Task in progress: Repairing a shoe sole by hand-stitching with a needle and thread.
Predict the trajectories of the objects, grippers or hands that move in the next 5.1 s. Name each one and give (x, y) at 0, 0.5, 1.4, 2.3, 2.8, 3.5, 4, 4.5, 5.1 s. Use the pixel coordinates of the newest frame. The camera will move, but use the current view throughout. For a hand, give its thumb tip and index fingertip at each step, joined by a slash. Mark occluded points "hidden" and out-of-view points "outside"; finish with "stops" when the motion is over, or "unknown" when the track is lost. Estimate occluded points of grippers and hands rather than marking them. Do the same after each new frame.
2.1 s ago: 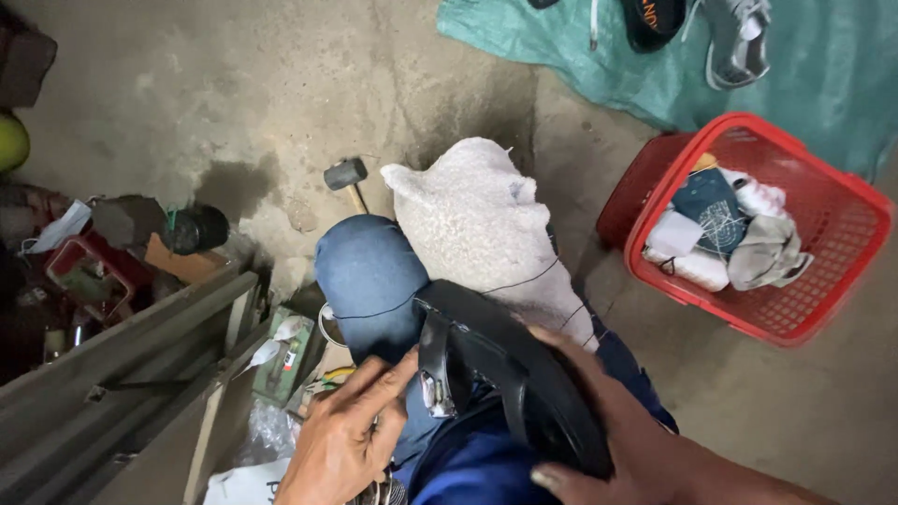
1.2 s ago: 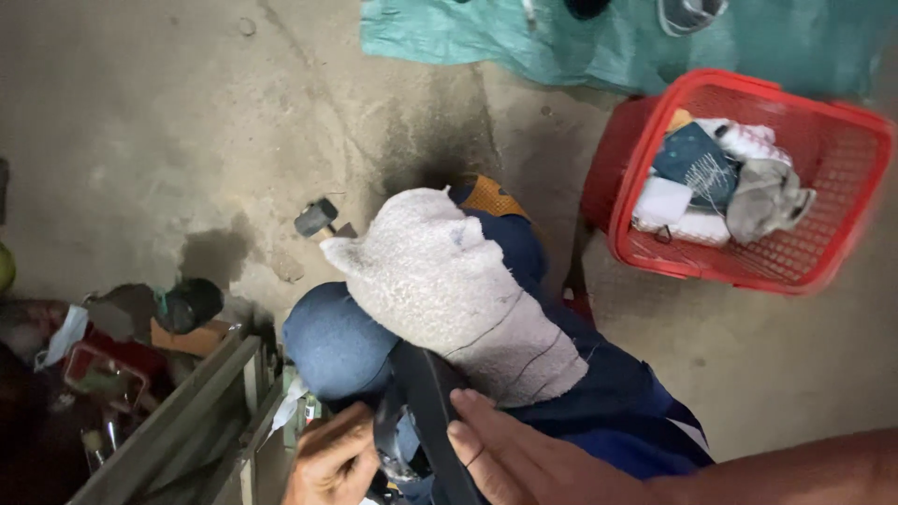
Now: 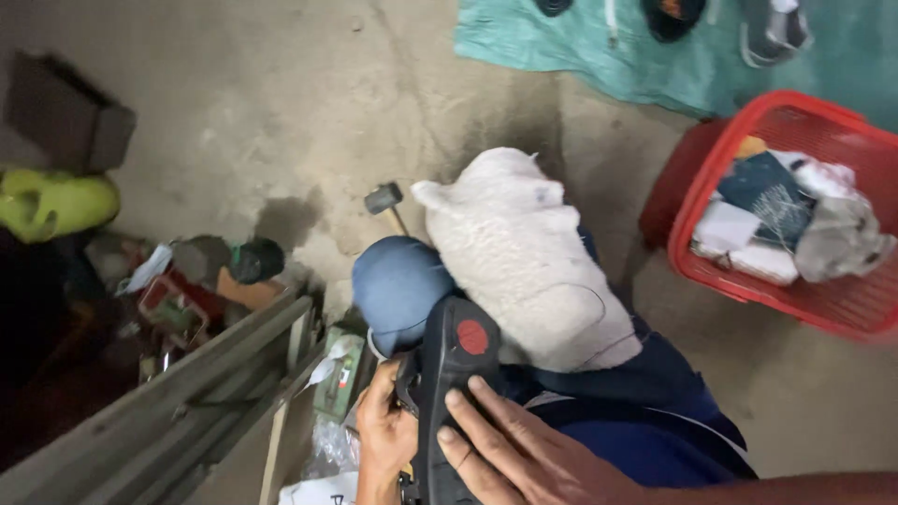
black sandal with red sole logo: (452, 407) (446, 431) (487, 396) (469, 391) (473, 379) (471, 391) (468, 423) (488, 405) (486, 397)
black thread: (561, 295) (500, 317) (579, 290) (579, 290) (579, 290) hidden hidden hidden (492, 317)
left hand: (418, 386)/(417, 373) (406, 395)/(407, 386) (443, 376)/(434, 374) (413, 389)/(420, 373) (419, 375)/(427, 362) (422, 375)/(428, 364) (418, 397)/(425, 384) (430, 377)/(435, 374) (428, 370)/(433, 362)
right hand: (477, 480)/(450, 430) (527, 344)/(508, 300) (467, 368)/(469, 304) (464, 377)/(450, 334) (465, 368)/(452, 338) (454, 418)/(480, 294) (494, 445)/(477, 340) (512, 339)/(510, 325) (505, 340)/(486, 317)

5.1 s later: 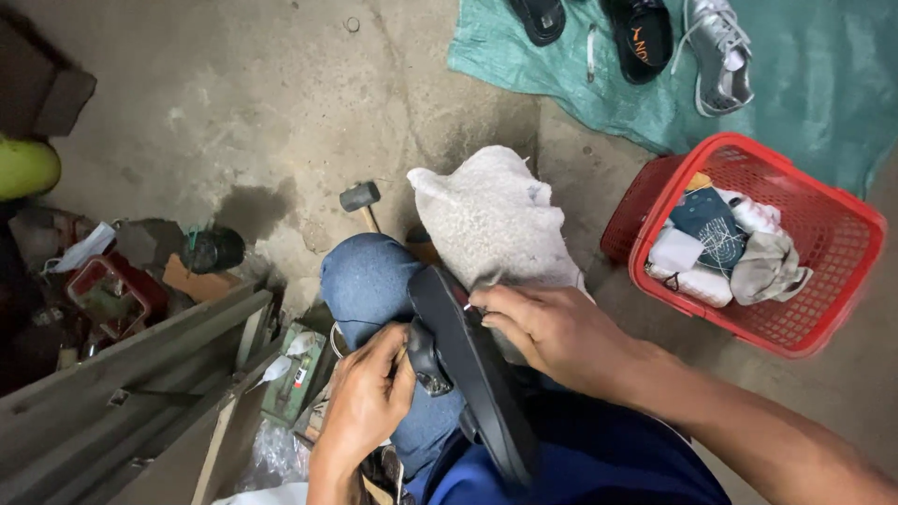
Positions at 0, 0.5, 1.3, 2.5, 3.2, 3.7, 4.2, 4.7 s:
black sandal with red sole logo: (470, 376) (469, 352) (475, 338) (440, 335) (472, 336) (476, 331) (471, 337) (476, 341)
stitching awl: (397, 359) (404, 348) hidden (337, 385) (349, 377) (359, 371) (406, 350) (448, 331)
black thread: (474, 306) (479, 302) hidden (371, 312) (389, 335) (397, 340) (504, 306) (505, 308)
left hand: (407, 354)/(412, 347) (414, 349)/(415, 341) (415, 352)/(424, 332) (369, 361)/(363, 387) (389, 335)/(375, 364) (391, 360)/(399, 354) (344, 426)/(349, 414) (437, 329)/(433, 318)
right hand: (490, 323)/(472, 301) (505, 324)/(482, 310) (512, 315)/(484, 307) (569, 383)/(564, 413) (510, 420)/(506, 330) (512, 400)/(504, 330) (541, 332)/(555, 341) (542, 327)/(582, 350)

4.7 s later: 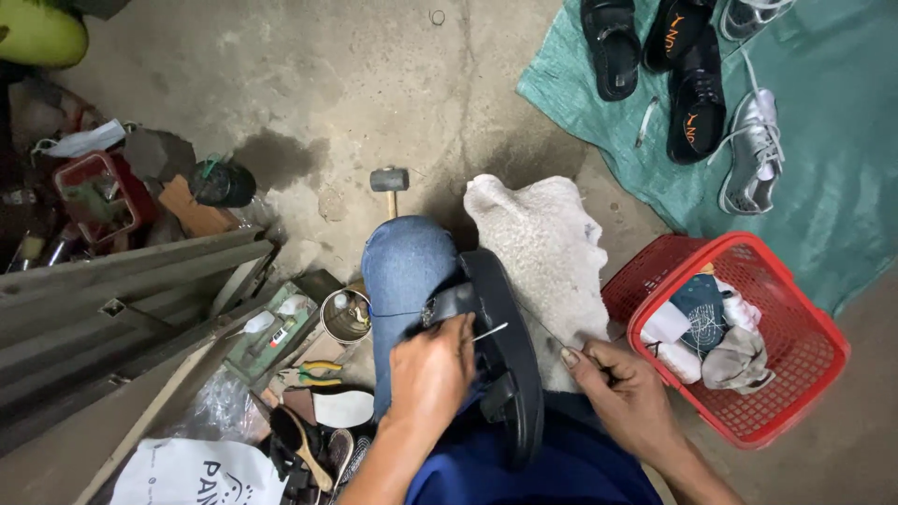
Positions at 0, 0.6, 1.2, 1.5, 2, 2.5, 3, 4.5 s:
black sandal with red sole logo: (502, 353) (497, 344) (497, 344) (497, 344) (515, 340) (549, 309) (569, 295) (566, 308)
stitching awl: (477, 337) (402, 386) (405, 392) (406, 395) (409, 401) (437, 307) (464, 278) (496, 285)
black thread: (544, 331) (564, 300) (555, 306) (562, 309) (587, 358) stops
left hand: (467, 332)/(465, 320) (440, 378)/(442, 381) (444, 423)/(404, 447) (433, 398)/(405, 429) (386, 438)/(397, 396) (423, 330)/(448, 289) (446, 306)/(468, 275) (466, 324)/(490, 290)
right hand: (570, 358)/(603, 389) (697, 315)/(729, 356) (756, 289)/(757, 333) (815, 298)/(817, 340) (527, 415)/(552, 305) (613, 334)/(574, 295) (644, 296)/(575, 269) (646, 323)/(597, 298)

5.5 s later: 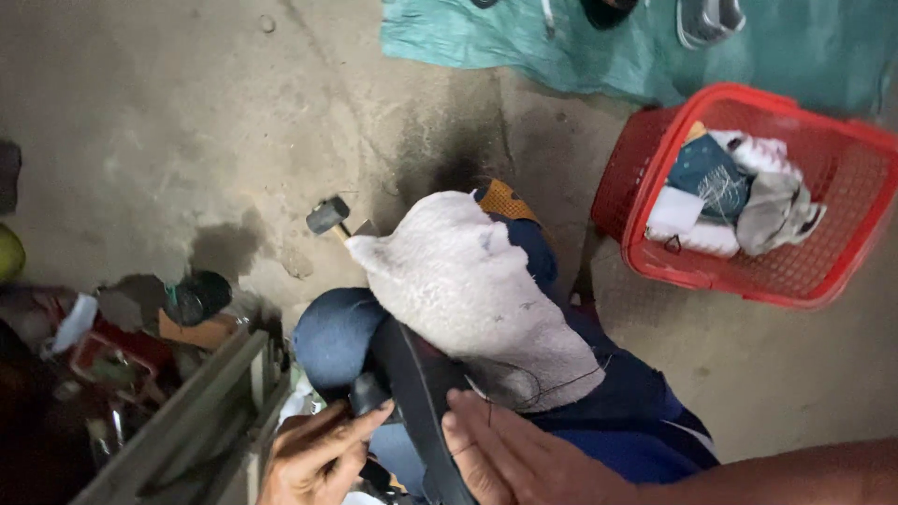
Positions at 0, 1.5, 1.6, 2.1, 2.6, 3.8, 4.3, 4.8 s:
black sandal with red sole logo: (425, 407) (390, 450) (389, 448) (446, 444) (454, 425) (437, 436) (444, 419) (421, 460)
stitching awl: hidden (323, 419) (325, 418) (372, 443) (393, 426) (390, 439) (388, 482) outside
black thread: (526, 386) (512, 356) (459, 375) (517, 436) (448, 368) hidden (364, 377) (348, 397)
left hand: (362, 428)/(389, 408) (341, 417)/(329, 408) (341, 415)/(329, 407) (389, 444)/(372, 434) (404, 432)/(388, 441) (427, 437)/(375, 458) (407, 473)/outside (415, 477)/(408, 464)
right hand: outside/(444, 429) (580, 299)/(573, 276) (494, 375)/(473, 344) (533, 461)/(526, 473) (469, 401)/(449, 390) (474, 390)/(424, 364) (508, 398)/(476, 396) outside/(467, 428)

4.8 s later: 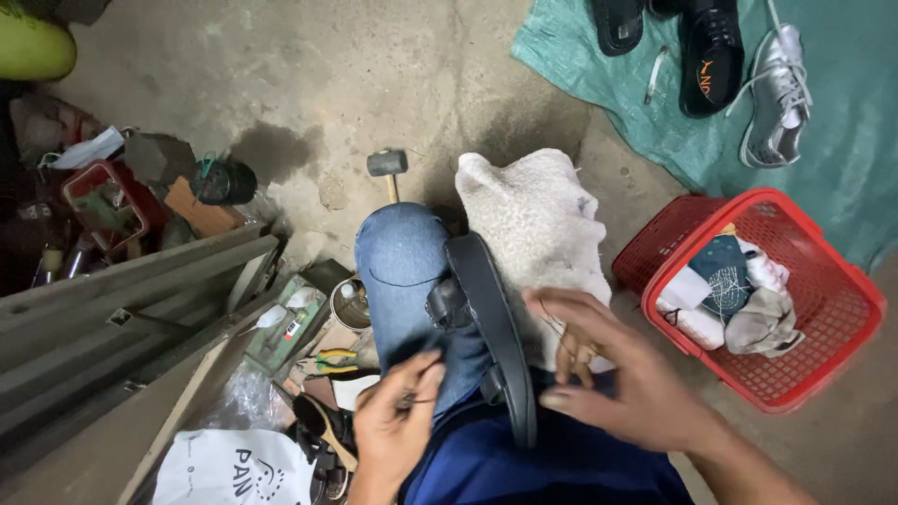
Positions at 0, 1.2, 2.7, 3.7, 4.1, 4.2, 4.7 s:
black sandal with red sole logo: (488, 337) (490, 335) (501, 329) (550, 334) stops
stitching awl: (410, 401) (474, 365) hidden hidden hidden hidden hidden
black thread: (407, 283) (412, 282) (563, 301) hidden hidden hidden hidden
left hand: (440, 375)/(438, 362) (469, 357)/(464, 350) (364, 400)/(346, 391) (496, 380)/(509, 330) (504, 375)/(525, 327) stops
right hand: (546, 401)/(540, 324) (508, 400)/(523, 310) (647, 348)/(645, 343) (628, 367)/(593, 309) (631, 363)/(597, 303) (633, 363)/(598, 304) (626, 373)/(597, 308)

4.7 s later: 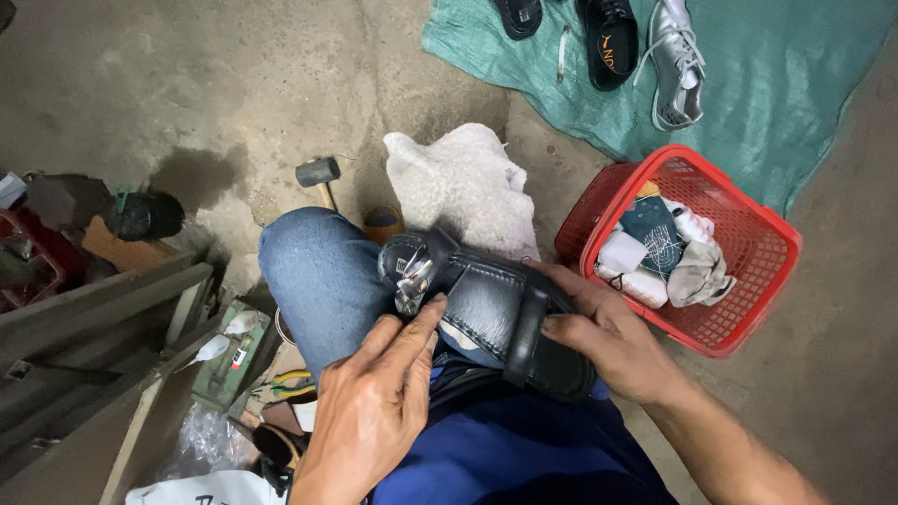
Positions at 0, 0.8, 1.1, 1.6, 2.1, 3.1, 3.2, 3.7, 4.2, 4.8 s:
black sandal with red sole logo: (488, 311) (408, 336) (402, 325) (385, 329) (364, 375) (393, 361) (409, 352) (408, 345) (410, 333) (403, 329)
stitching awl: hidden (384, 318) (374, 320) (357, 323) hidden hidden hidden (365, 349) (370, 335) (369, 327)
black thread: hidden (496, 300) (496, 300) (496, 300) (504, 288) (527, 256) (529, 256) (512, 275) stops
left hand: (426, 350)/(439, 297) (348, 343)/(382, 316) (363, 318)/(396, 304) (378, 323)/(379, 316) (326, 339)/(327, 337) (346, 342)/(348, 338) (361, 338)/(362, 335) (388, 369)/(377, 337) (402, 340)/(357, 358) (368, 341)/(378, 319)
right hand: (546, 329)/(516, 272) (425, 410)/(453, 297) (428, 392)/(442, 302) (418, 390)/(433, 303) (552, 268)/(567, 260) (497, 319)/(488, 327) (482, 313)/(475, 319) (410, 437)/(438, 324) (409, 407)/(439, 306) (416, 395)/(438, 297)

